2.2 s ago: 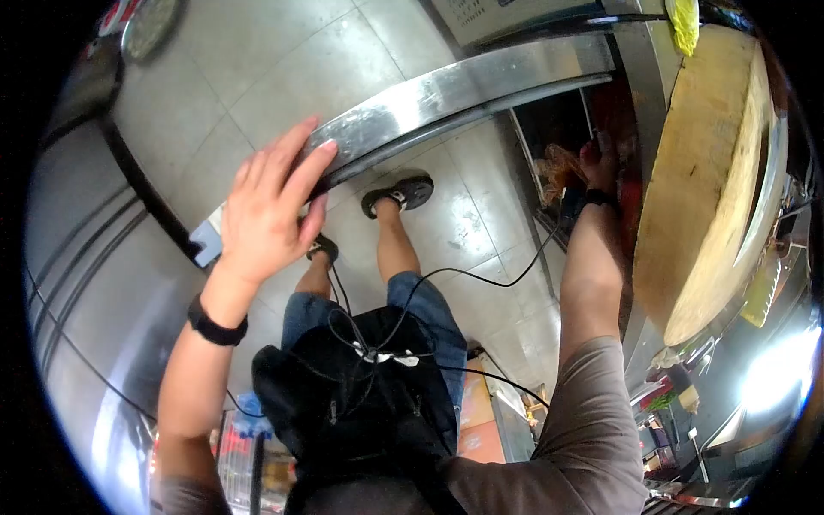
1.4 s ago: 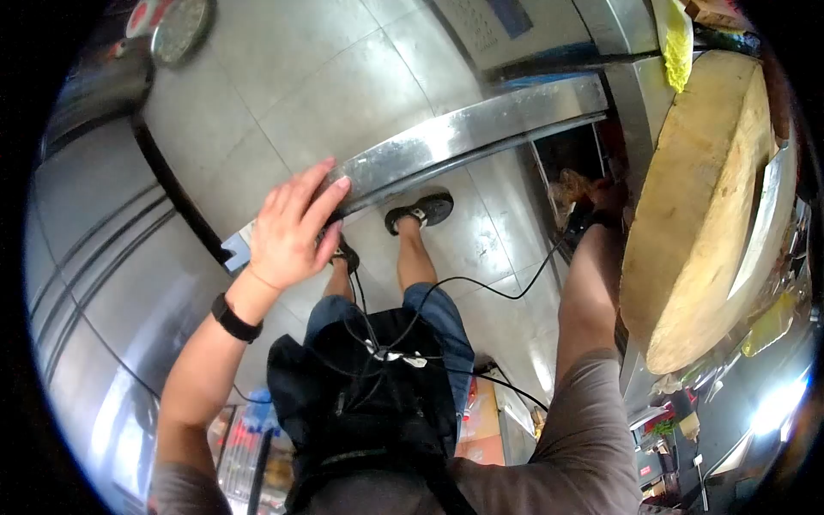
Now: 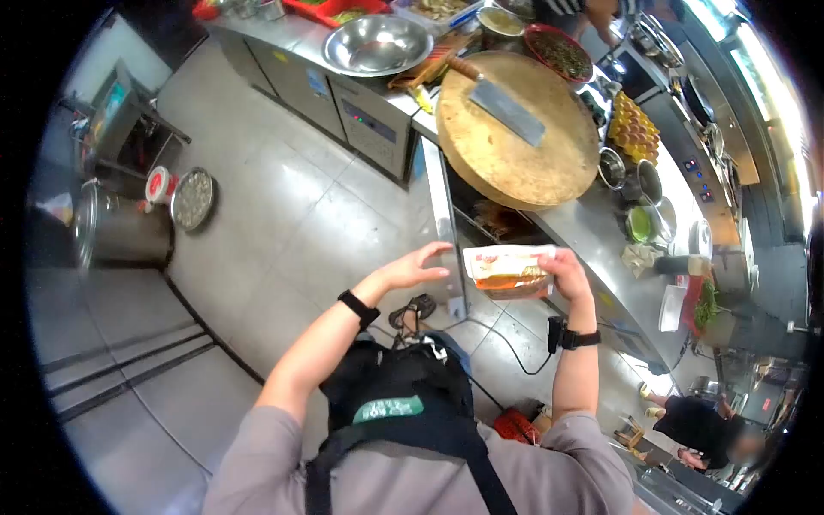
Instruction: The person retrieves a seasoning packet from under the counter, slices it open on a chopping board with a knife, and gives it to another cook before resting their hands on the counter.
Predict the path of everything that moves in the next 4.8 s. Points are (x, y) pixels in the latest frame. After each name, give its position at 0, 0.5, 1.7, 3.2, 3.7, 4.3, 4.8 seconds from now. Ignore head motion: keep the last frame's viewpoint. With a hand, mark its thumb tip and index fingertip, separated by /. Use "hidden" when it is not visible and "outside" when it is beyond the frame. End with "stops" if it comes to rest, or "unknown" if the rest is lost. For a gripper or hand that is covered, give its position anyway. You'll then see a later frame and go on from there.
orange and white seasoning packet: (510, 270) (503, 180) (396, 67) (505, 132) (505, 133) (498, 134) (498, 134)
cleaver with wooden handle: (502, 109) (502, 109) (523, 140) (528, 120) (517, 121) (517, 121) (517, 128)
left hand: (448, 274)/(450, 246) (496, 209)/(492, 179) (383, 52)/(387, 45) (500, 128)/(506, 108) (499, 128)/(506, 109) (520, 87)/(524, 81) (553, 99)/(540, 98)
right hand: (538, 261)/(529, 256) (566, 157)/(550, 151) (455, 100)/(461, 105) (541, 153)/(540, 149) (531, 156)/(530, 154) stops

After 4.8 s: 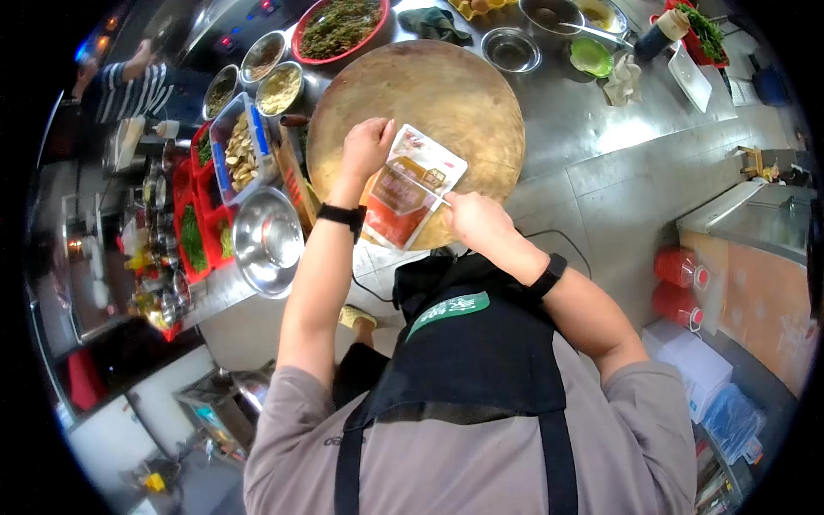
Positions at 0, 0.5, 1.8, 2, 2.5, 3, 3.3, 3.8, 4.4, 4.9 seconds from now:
cleaver with wooden handle: (412, 180) (415, 181) (409, 174) (407, 172) (392, 175) (402, 165) (394, 163) (396, 163) (389, 160) (379, 152)
left hand: (393, 122)/(386, 134) (397, 119)/(388, 134) (392, 115)/(384, 134) (391, 112)/(385, 132) (374, 124)/(371, 144) (371, 119)/(369, 120) (391, 184)/(381, 173) (402, 184)/(386, 168) stops
right hand: (449, 207)/(452, 207) (448, 208)/(451, 211) (435, 201)/(441, 201) (437, 196)/(442, 202) (421, 202)/(428, 201) (436, 193)/(440, 193) (441, 193)/(444, 197) (437, 195)/(440, 193) (431, 191)/(430, 184) (417, 184)/(421, 179)

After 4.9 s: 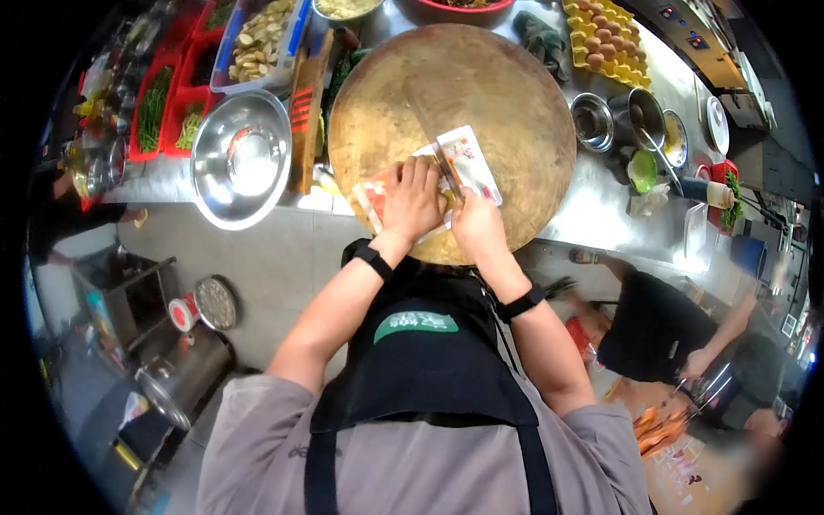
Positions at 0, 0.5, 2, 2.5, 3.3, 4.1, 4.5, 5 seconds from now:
orange and white seasoning packet: (433, 184) (429, 184) (432, 188) (433, 184) (430, 204) (445, 222) stops
cleaver with wooden handle: (435, 144) (428, 136) (446, 166) (452, 165) (538, 173) stops
left hand: (438, 193)/(433, 167) (439, 187)/(429, 163) (438, 194)/(435, 170) (438, 195)/(433, 177) (440, 217)/(428, 206) (429, 207)/(437, 200) (434, 205)/(442, 201) (425, 203)/(437, 202)
right hand: (456, 203)/(460, 198) (450, 189)/(455, 186) (468, 228)/(469, 218) (478, 221)/(475, 222) (534, 223)/(545, 206) (476, 227)/(470, 213) (476, 219)/(470, 209) (488, 220)/(472, 210)

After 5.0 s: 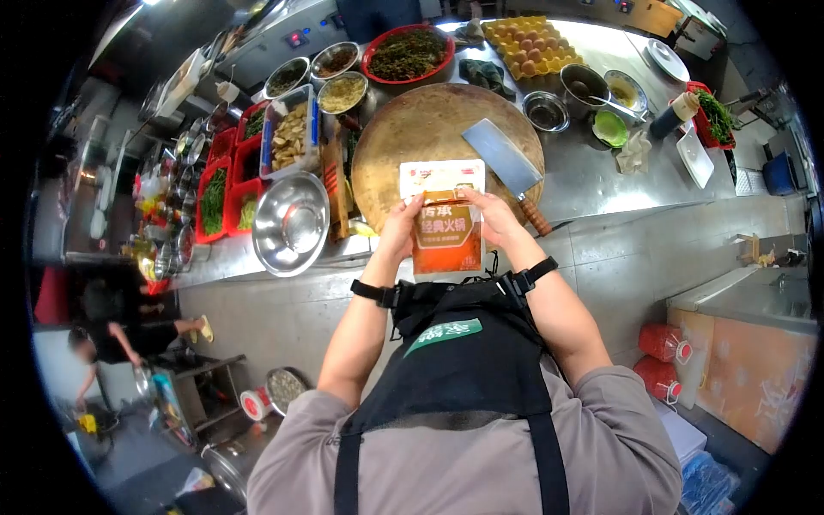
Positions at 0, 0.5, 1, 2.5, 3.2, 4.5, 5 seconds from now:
left hand: (417, 194)/(429, 196) (405, 195)/(422, 193) (409, 191)/(420, 193) (406, 197)/(416, 198) (422, 224)/(421, 183) (417, 192)/(419, 188) (411, 197)/(418, 192)
right hand: (463, 189)/(455, 193) (475, 189)/(462, 189) (478, 187)/(461, 184) (470, 185)/(457, 188) (463, 224)/(452, 204) (457, 200)/(455, 182) (467, 181)/(457, 179)

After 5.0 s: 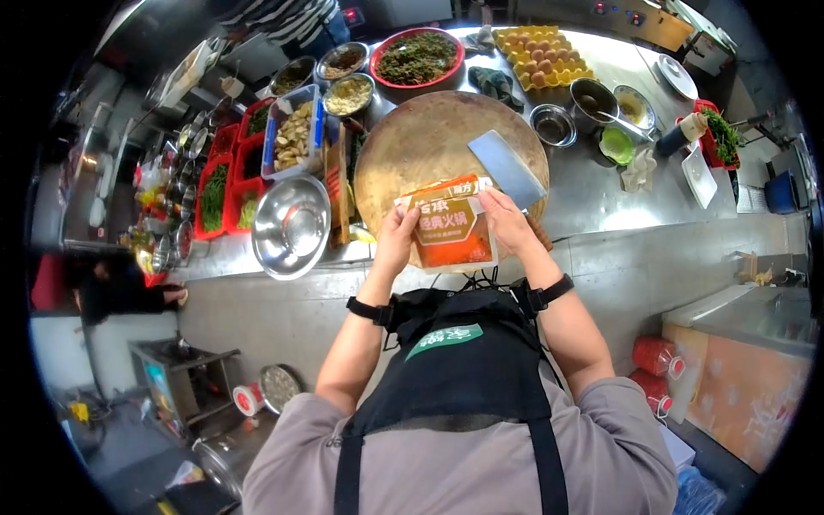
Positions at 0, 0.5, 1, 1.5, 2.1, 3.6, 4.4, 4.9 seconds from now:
orange and white seasoning packet: (449, 225) (453, 225) (451, 218) (425, 180) (380, 182) (325, 152) (339, 148) (347, 140)
left hand: (415, 210)/(422, 205) (412, 208)/(426, 204) (404, 201)/(419, 191) (375, 179)/(387, 164) (339, 178)/(349, 164) (292, 160)/(297, 150) (307, 156)/(310, 145) (313, 146)/(316, 138)
right hand: (472, 198)/(462, 195) (469, 189)/(474, 195) (455, 179)/(458, 180) (411, 141)/(414, 142) (379, 136)/(382, 126) (433, 227)/(436, 206) stops

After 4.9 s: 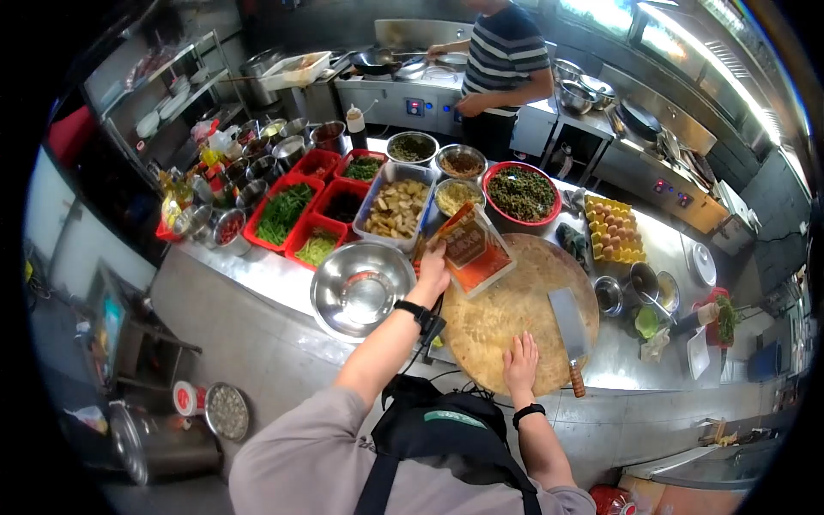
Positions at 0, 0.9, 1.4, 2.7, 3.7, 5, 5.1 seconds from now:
orange and white seasoning packet: (472, 250) (473, 249) (476, 258) (493, 256) (486, 266) (470, 264) (470, 263)
left hand: (441, 239)/(444, 232) (445, 237)/(445, 229) (449, 245)/(451, 240) (459, 237)/(460, 231) (465, 245)/(466, 240) (452, 226)/(462, 228) (452, 224)/(462, 228)
right hand: (508, 352)/(516, 337) (507, 353)/(516, 338) (507, 352)/(516, 338) (508, 352)/(517, 337) (508, 353)/(517, 338) (485, 274)/(493, 256) (485, 271)/(492, 254)

